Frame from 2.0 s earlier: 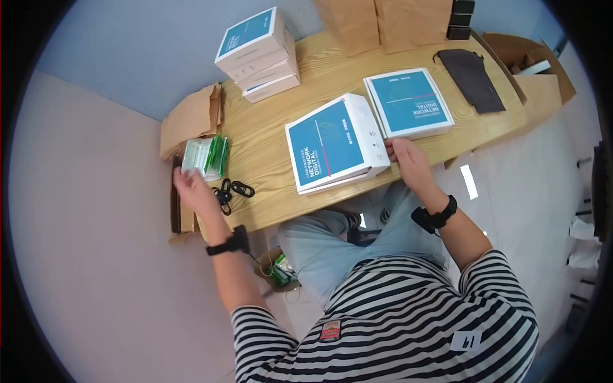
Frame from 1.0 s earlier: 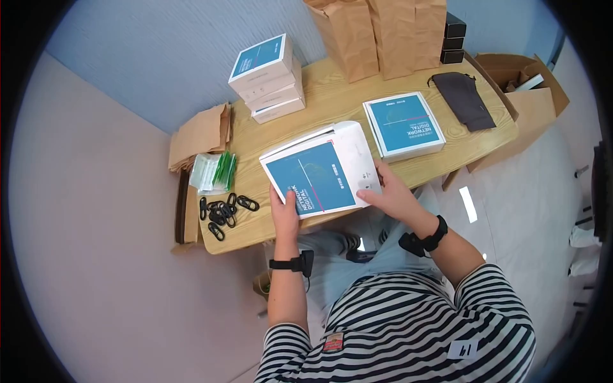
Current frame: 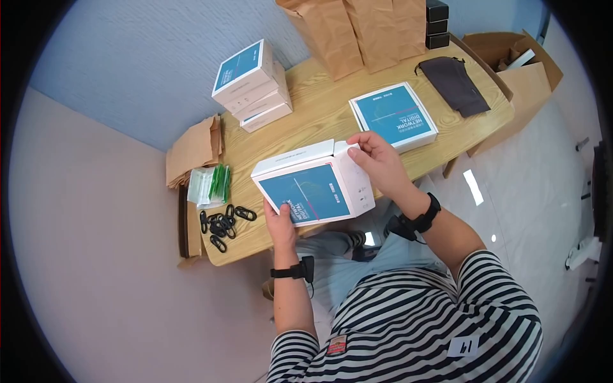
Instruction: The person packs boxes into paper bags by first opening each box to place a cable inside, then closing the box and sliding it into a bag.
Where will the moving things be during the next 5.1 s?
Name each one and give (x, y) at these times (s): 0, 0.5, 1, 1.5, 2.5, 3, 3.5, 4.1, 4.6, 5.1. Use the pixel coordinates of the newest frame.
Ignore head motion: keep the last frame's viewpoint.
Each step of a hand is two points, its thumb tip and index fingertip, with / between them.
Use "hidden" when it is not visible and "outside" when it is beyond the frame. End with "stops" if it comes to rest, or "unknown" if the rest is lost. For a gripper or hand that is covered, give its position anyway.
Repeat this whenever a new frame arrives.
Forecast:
white and teal cardboard box: (312, 184) (309, 186) (311, 183) (312, 184) (295, 177) (289, 170) (290, 169) (288, 174) (295, 171) (286, 188)
left hand: (284, 204)/(273, 188) (281, 204)/(275, 187) (277, 201)/(272, 189) (278, 202)/(271, 188) (266, 198)/(265, 188) (261, 197)/(261, 187) (262, 196)/(264, 186) (264, 197)/(263, 187) (265, 198)/(263, 187) (278, 208)/(281, 200)
right hand: (350, 152)/(347, 142) (339, 153)/(333, 145) (344, 159)/(343, 146) (346, 157)/(345, 146) (341, 174)/(336, 162) (347, 177)/(343, 173) (345, 178)/(344, 174) (338, 184)/(335, 164) (334, 185)/(341, 166) (297, 257)/(291, 235)

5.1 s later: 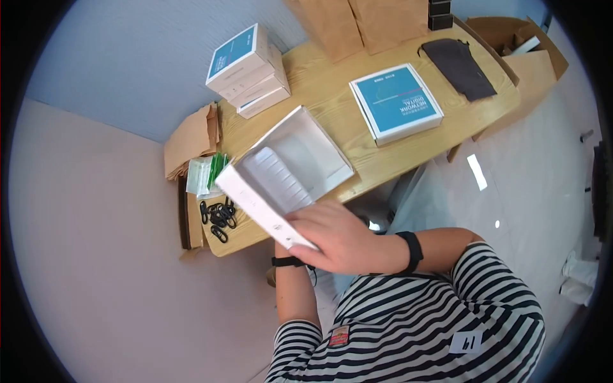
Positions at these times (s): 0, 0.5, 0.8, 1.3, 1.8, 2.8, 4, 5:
white and teal cardboard box: (284, 175) (296, 150) (302, 143) (290, 152) (303, 149) (308, 149) (297, 175) (298, 178)
left hand: (278, 196)/(281, 187) (264, 189)/(266, 168) (304, 193)/(266, 169) (294, 186)/(265, 178) (300, 189)/(274, 171) (280, 183)/(274, 177) (267, 200)/(270, 182) (266, 204)/(271, 179)
right hand: (296, 250)/(288, 227) (328, 173)/(327, 164) (325, 137)/(318, 140) (319, 131)/(300, 138) (346, 152)/(337, 147) (348, 182)/(341, 163) (334, 167)/(333, 141) (341, 169)/(341, 163)

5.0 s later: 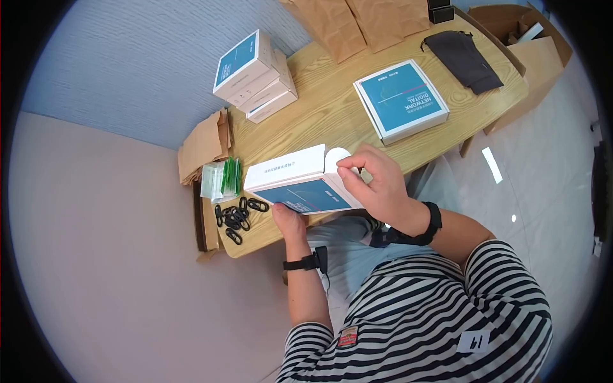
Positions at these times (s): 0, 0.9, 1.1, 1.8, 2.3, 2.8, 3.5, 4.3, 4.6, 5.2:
white and teal cardboard box: (305, 181) (292, 171) (290, 176) (280, 192) (282, 193) (290, 188) (292, 185) (293, 183) (291, 173) (290, 175)
left hand: (276, 207)/(281, 182) (261, 198)/(273, 183) (257, 202)/(269, 184) (249, 212)/(263, 185) (249, 212)/(262, 185) (258, 208)/(270, 184) (265, 211)/(269, 187) (267, 203)/(278, 183) (261, 201)/(272, 184) (271, 194)/(279, 178)
right hand: (343, 172)/(343, 166) (346, 169)/(347, 147) (346, 184)/(343, 181) (338, 227)/(336, 217) (337, 218)/(335, 205) (306, 185)/(296, 164) (319, 171)/(325, 167) (317, 186)/(316, 132) (335, 190)/(333, 146) (330, 197)/(324, 161)

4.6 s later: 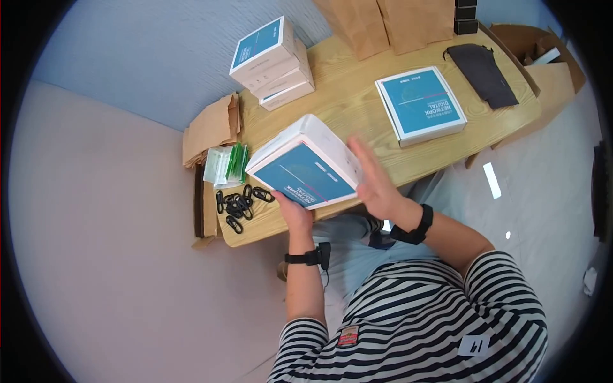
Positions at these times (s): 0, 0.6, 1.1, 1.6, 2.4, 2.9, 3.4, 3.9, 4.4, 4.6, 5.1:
white and teal cardboard box: (306, 164) (304, 166) (335, 188) (335, 184) (327, 184) (328, 180) (332, 194) (326, 179) (318, 136) (280, 73) (251, 40)
left hand: (269, 191)/(281, 174) (280, 184)/(289, 168) (336, 227)/(298, 190) (335, 213)/(307, 198) (289, 227)/(269, 186) (290, 219)/(277, 188) (283, 206)/(271, 191) (295, 198)/(282, 174) (291, 185)/(278, 170) (298, 180)/(286, 169) (298, 180)/(287, 170)
right hand: (355, 185)/(355, 140) (348, 192)/(345, 155) (376, 197)/(350, 171) (378, 185)/(380, 156) (380, 184)/(374, 156) (378, 177)/(374, 147) (378, 167)/(371, 145) (365, 147)/(358, 131) (374, 120)/(374, 98) (342, 58)/(344, 57) (274, 24)/(283, 25)

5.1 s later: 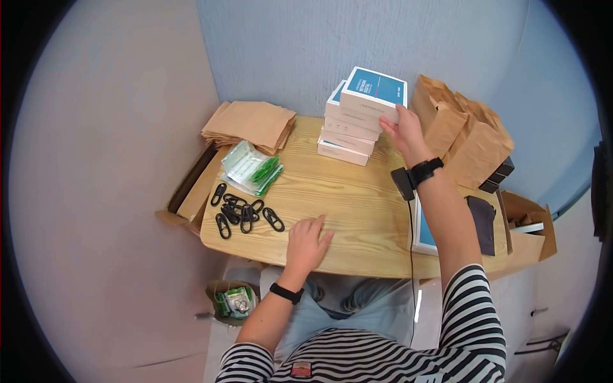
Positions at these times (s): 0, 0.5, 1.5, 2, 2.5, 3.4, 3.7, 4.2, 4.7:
white and teal cardboard box: (374, 98) (363, 91) stops
white and teal cardboard box: (428, 225) (428, 225) (427, 223) (370, 215) (362, 221) (359, 234) (357, 232) (350, 236) (352, 238)
left hand: (331, 232)/(322, 217) (330, 232)/(321, 214) (390, 249)/(381, 232) (357, 233)/(352, 216) (338, 232)/(337, 218) (348, 216)/(344, 200) (347, 217)/(341, 191) (336, 215)/(325, 197) (338, 217)/(330, 203)
right hand: (398, 103)/(395, 107) (388, 99)/(395, 110) (457, 243)/(458, 237) (415, 250)/(419, 236) (408, 247)/(410, 230) (408, 249)/(407, 234) (405, 248)/(404, 234) (408, 249)/(406, 236) (408, 250)/(406, 241)

